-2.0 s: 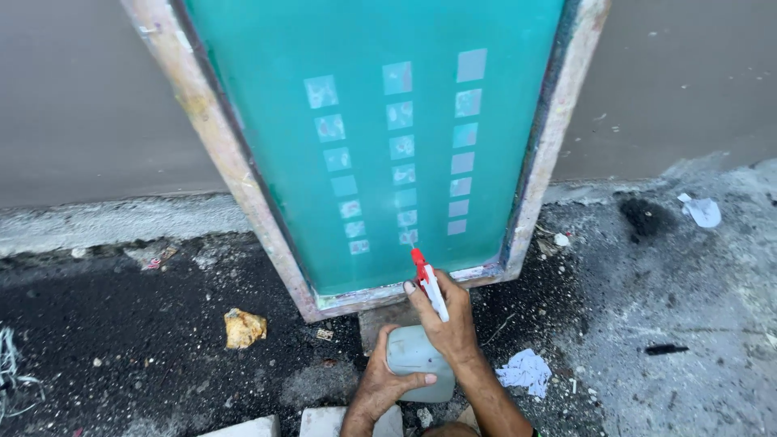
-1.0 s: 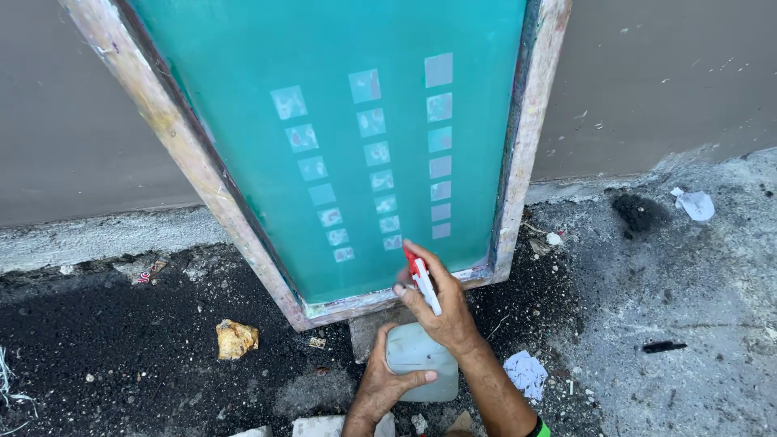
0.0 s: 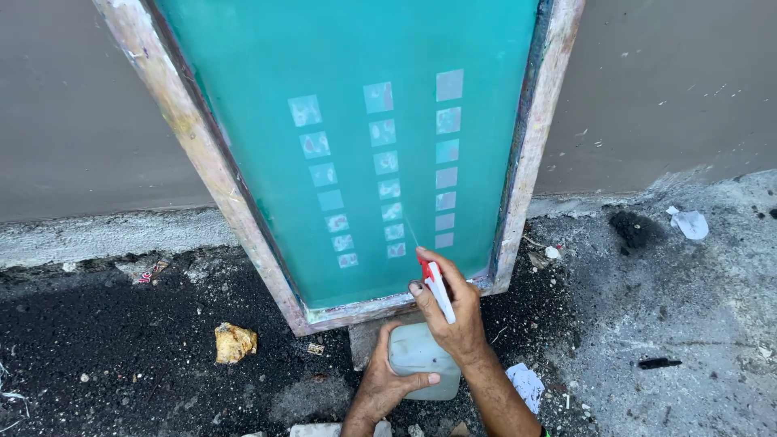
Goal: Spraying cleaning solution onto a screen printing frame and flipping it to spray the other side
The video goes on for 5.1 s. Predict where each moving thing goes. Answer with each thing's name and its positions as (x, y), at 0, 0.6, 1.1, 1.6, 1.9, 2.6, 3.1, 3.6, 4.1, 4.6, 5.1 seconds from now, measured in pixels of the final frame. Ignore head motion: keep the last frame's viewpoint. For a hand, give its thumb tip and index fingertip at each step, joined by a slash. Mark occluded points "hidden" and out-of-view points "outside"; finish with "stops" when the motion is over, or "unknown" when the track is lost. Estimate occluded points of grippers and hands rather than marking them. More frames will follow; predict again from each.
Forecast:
translucent spray bottle with red and white trigger head: (427, 345) (421, 344) (417, 339) (388, 349) (386, 347) (390, 353) (391, 353) (387, 349) (383, 344) (385, 350) (390, 350)
left hand: (437, 377)/(406, 325) (433, 373)/(403, 324) (431, 370)/(404, 318) (409, 375)/(380, 329) (403, 374)/(374, 325) (409, 375)/(379, 328) (406, 375)/(379, 329) (403, 371)/(378, 324) (401, 367)/(374, 320) (402, 369)/(377, 322) (406, 369)/(381, 324)
right hand: (414, 287)/(419, 252) (395, 284)/(404, 238) (398, 274)/(408, 229) (342, 295)/(362, 230) (347, 287)/(370, 298) (343, 291)/(369, 301) (341, 289)/(361, 292) (345, 280)/(353, 261) (331, 288)/(342, 269) (330, 289)/(342, 270) (338, 285)/(349, 261)

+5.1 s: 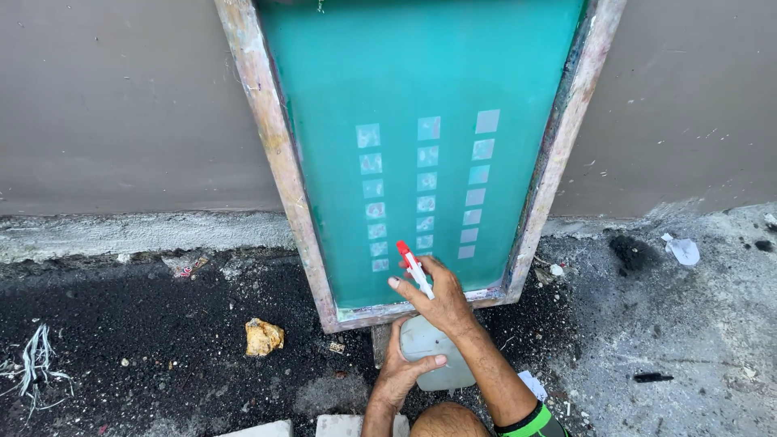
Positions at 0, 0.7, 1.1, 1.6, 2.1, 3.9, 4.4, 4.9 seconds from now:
screen printing frame with teal mesh: (426, 154) (426, 154) (426, 154) (426, 154) (426, 154) (525, 375) (434, 425) (471, 352)
translucent spray bottle with red and white trigger head: (431, 340) (427, 329) (424, 328) (425, 324) (429, 320) (596, 277) (588, 347) (614, 317)
left hand: (443, 358)/(417, 319) (441, 349)/(414, 309) (438, 347)/(411, 310) (438, 343)/(411, 304) (443, 340)/(415, 301) unknown
right hand: (393, 281)/(398, 262) (388, 267)/(415, 281) (380, 273)/(387, 254) (387, 264)/(403, 270) (398, 257)/(418, 272) (556, 287)/(576, 305) (562, 351)/(575, 355) (553, 346)/(561, 352)

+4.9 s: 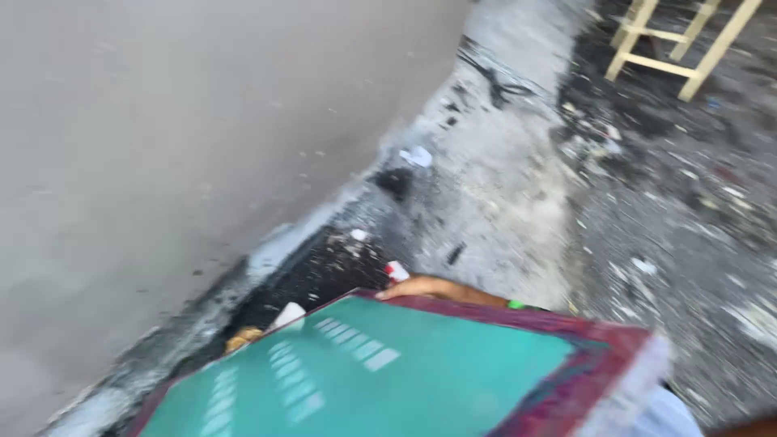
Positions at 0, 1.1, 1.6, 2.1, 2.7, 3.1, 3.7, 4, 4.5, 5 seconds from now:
screen printing frame with teal mesh: (328, 395) (461, 129) (145, 281) (109, 305) (170, 285) (163, 286) (153, 278) (165, 247) (177, 251) (144, 279)
translucent spray bottle with red and white trigger head: (397, 273) hidden (337, 221) (298, 231) (355, 294) (322, 365) (330, 373) (331, 377) (321, 394) (308, 413)
left hand: (177, 402)/(190, 411) (230, 178)/(228, 175) outside outside outside outside outside outside outside/(13, 429) outside

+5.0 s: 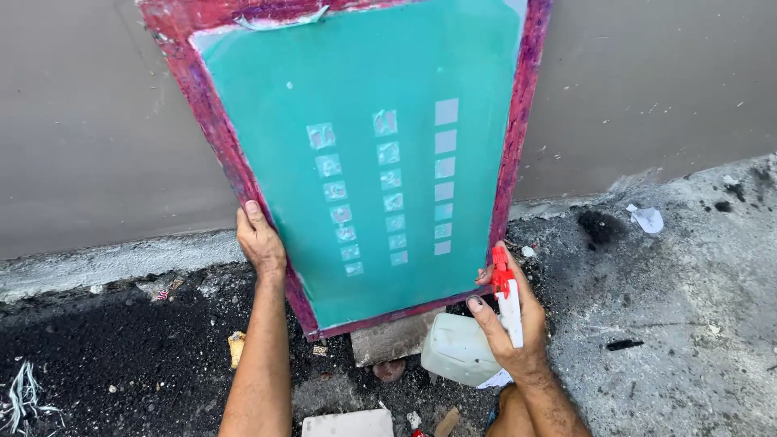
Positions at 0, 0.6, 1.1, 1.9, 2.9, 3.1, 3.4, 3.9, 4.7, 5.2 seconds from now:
translucent spray bottle with red and white trigger head: (471, 340) (475, 330) (455, 336) (409, 327) (402, 299) (405, 295) (398, 285) (399, 277) (393, 265) (396, 259)
left hand: (249, 205)/(261, 214) (235, 197)/(235, 192) (424, 229)/(418, 241) (393, 278)/(387, 252) (413, 196)/(422, 208) (393, 259)/(386, 233) (409, 303)/(379, 267) (404, 286)/(380, 261) (399, 275)/(377, 251) (400, 267)/(378, 242)
right hand: (475, 301)/(502, 247) (479, 291)/(511, 241) (444, 300)/(459, 261) (403, 287)/(406, 259) (394, 240)/(399, 233) (390, 227)/(400, 236) (381, 212)/(388, 218) (374, 198)/(393, 220) (370, 193)/(382, 194) (371, 183)/(382, 185)

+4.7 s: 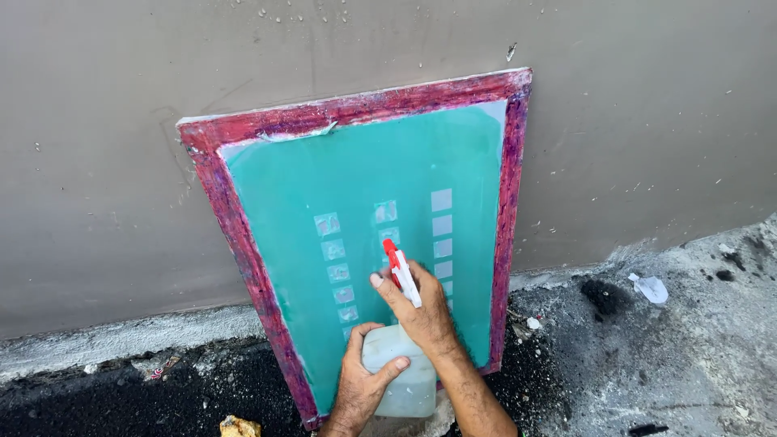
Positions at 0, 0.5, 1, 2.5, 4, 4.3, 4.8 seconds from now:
translucent spray bottle with red and white trigger head: (399, 348) (402, 342) (410, 340) (434, 347) (426, 360) stops
left hand: (405, 357)/(382, 330) (406, 349)/(384, 322) (415, 347)/(388, 316) (440, 354)/(412, 319) (430, 364)/(405, 327) (428, 366)/(400, 329) (432, 363)/(408, 325)
right hand: (377, 278)/(388, 279) (378, 269)/(388, 270) (385, 268)/(393, 273) (410, 274)/(430, 294) (397, 285)/(412, 295) (389, 289)/(407, 298) (403, 282)/(419, 294)

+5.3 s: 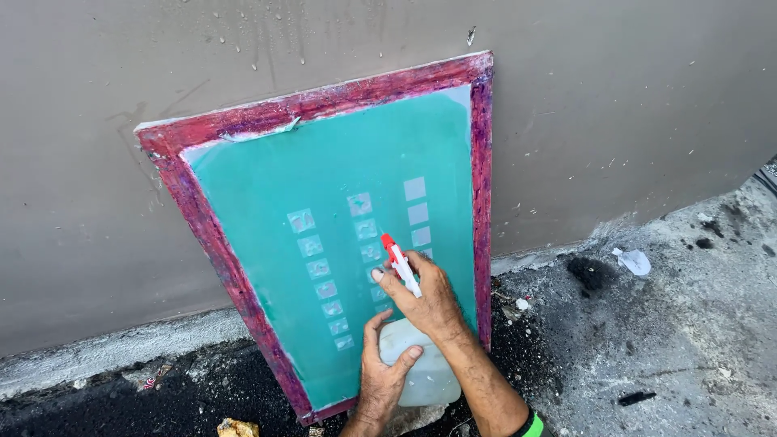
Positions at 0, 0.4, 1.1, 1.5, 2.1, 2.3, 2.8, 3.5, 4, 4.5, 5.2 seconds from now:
translucent spray bottle with red and white trigger head: (414, 341) (412, 335) (402, 339) (402, 341) (399, 343) (397, 345) (395, 350) (408, 369) (407, 363) (407, 360) (415, 356)
left hand: (416, 344)/(390, 311) (415, 340)/(386, 305) (406, 344)/(379, 305) (410, 347)/(381, 310) (404, 350)/(379, 311) (399, 347)/(375, 311) (388, 346)/(374, 315) (403, 365)/(383, 337) (398, 358)/(380, 332) (398, 357)/(377, 329) (403, 351)/(388, 324)
right hand: (378, 271)/(392, 279) (377, 266)/(398, 279) (365, 268)/(367, 231) (367, 268)/(368, 238) (363, 273)/(366, 241) (359, 274)/(361, 240) (354, 282)/(358, 242) (370, 301)/(369, 270) (364, 294)/(364, 265) (364, 295)/(363, 261) (375, 287)/(381, 250)

